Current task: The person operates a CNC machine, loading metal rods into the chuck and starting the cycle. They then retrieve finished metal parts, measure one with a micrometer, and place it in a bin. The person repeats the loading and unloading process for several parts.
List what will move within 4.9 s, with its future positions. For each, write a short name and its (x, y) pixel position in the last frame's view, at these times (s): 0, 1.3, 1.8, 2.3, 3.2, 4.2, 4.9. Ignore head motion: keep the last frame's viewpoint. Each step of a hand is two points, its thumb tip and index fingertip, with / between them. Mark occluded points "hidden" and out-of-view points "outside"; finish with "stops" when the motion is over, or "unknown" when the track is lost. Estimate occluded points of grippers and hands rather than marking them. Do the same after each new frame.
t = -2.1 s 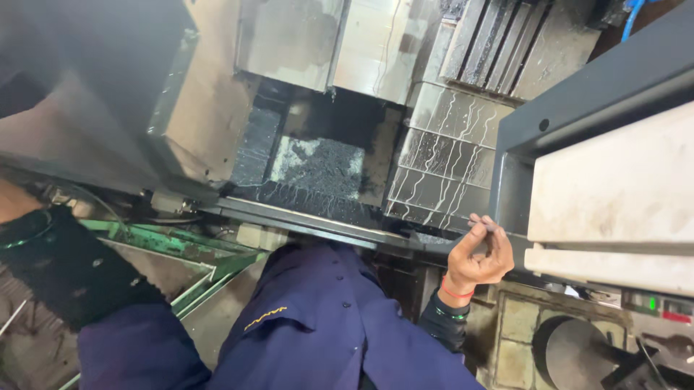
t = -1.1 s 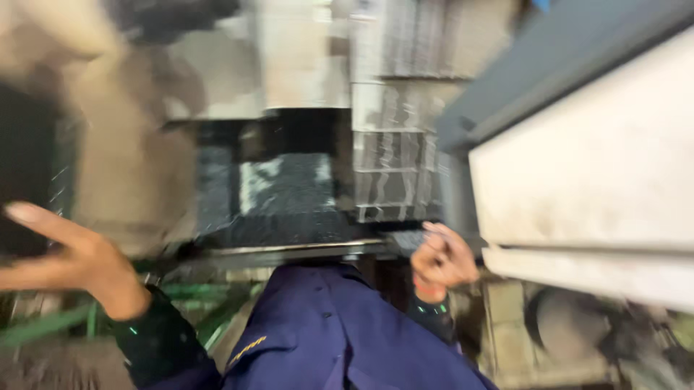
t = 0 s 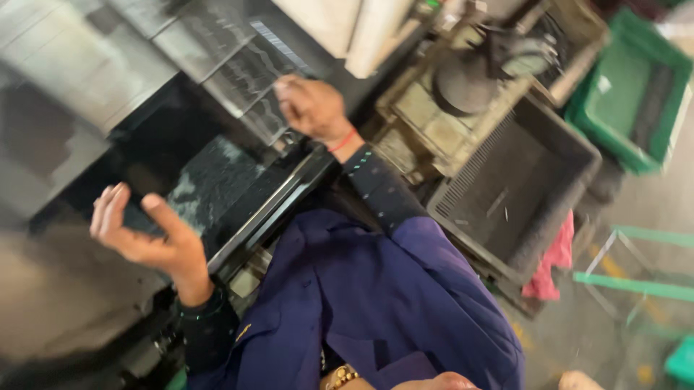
thin metal rod: (284, 92) (336, 80) (341, 97) (322, 106) (348, 235) (539, 209) (464, 216)
short machined metal pin: hidden hidden hidden hidden (175, 299) (289, 275) (241, 328)
right hand: (282, 96)/(280, 88) (336, 77)/(346, 65) (344, 98)/(352, 87) (322, 106)/(327, 107) (346, 233)/(347, 216) (537, 214)/(542, 190) (464, 221)/(468, 204)

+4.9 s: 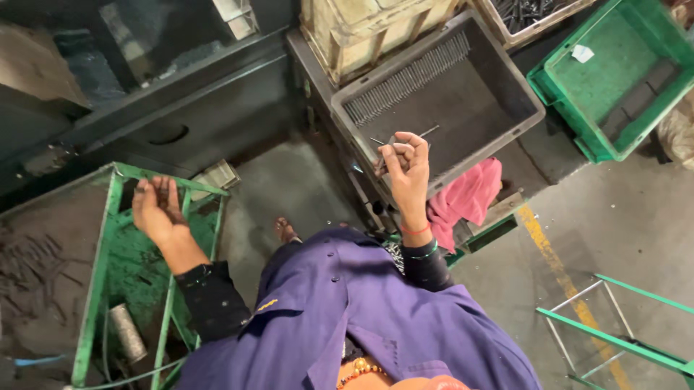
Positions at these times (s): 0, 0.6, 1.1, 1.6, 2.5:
thin metal rod: (390, 145) (365, 132) (410, 170) (410, 176) (350, 140)
short machined metal pin: (154, 191) (105, 206) (202, 127) (209, 127) (94, 180)
left hand: (144, 181)/(142, 176) (104, 187)/(85, 192) (212, 123)/(203, 116) (221, 129)/(205, 114) (99, 173)/(76, 174)
right hand: (388, 149)/(399, 135) (363, 141)/(370, 123) (399, 175)/(414, 159) (396, 181)/(412, 166) (342, 151)/(351, 129)

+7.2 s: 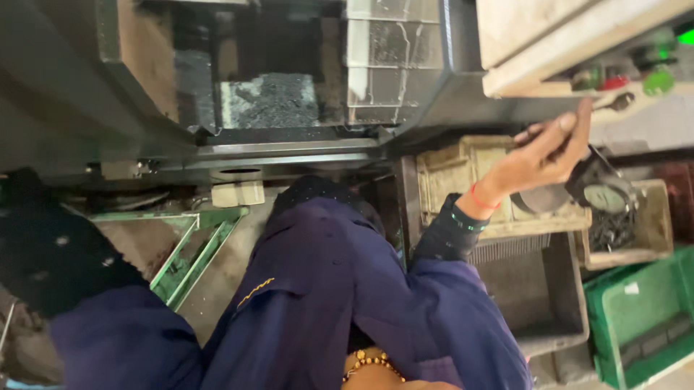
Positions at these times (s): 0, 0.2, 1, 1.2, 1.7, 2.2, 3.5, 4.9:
grey sliding CNC machine door: hidden (109, 63) (361, 28) (361, 64) (362, 75) (75, 188) stops
short machined metal pin: hidden hidden hidden hidden hidden hidden (217, 238) outside
right hand: (562, 116)/(581, 97) (556, 105)/(582, 87) (381, 201)/(387, 188) (401, 205)/(410, 194) (373, 213)/(381, 197) (379, 258)/(389, 245) (430, 282)/(434, 272) (451, 265)/(451, 263)

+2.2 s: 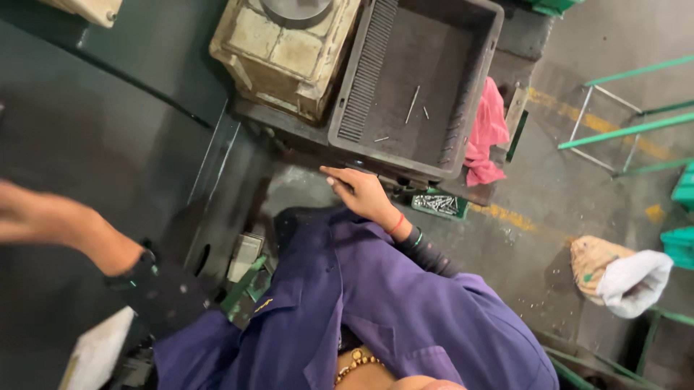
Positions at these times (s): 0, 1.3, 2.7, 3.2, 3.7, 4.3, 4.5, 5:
short machined metal pin: hidden (250, 310) outside outside outside outside outside outside
left hand: outside/(2, 174) (223, 309)/(224, 309) outside outside outside outside outside outside
right hand: (331, 183)/(324, 167) (388, 139)/(382, 130) (378, 113)/(377, 111) (368, 306)/(357, 304) outside outside outside outside

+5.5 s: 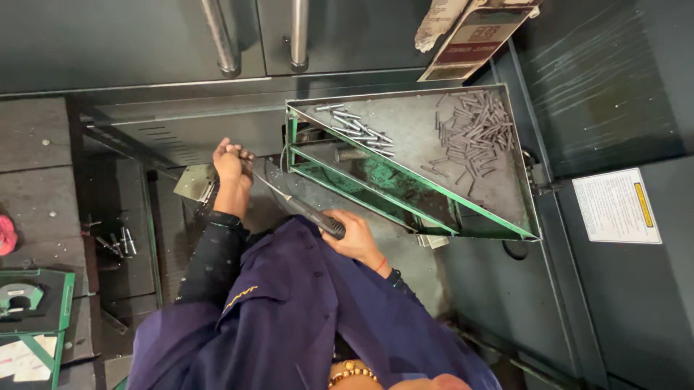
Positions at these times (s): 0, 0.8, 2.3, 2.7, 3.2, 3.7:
short machined metal pin: (237, 155) (240, 155) (252, 175) (274, 203) (344, 263) (436, 357)
air blow gun with hose: (316, 217) (371, 164) (272, 170) hidden hidden hidden
left hand: (233, 132)/(222, 124) (233, 137)/(224, 131) (253, 164)/(238, 162) (279, 192)/(279, 194) (298, 296)/(292, 296) (335, 332)/(329, 328)
right hand: (323, 230)/(323, 212) (364, 163)/(385, 147) (261, 170)/(256, 156) (267, 181)/(265, 180) (355, 246)/(350, 244) (444, 349)/(450, 346)

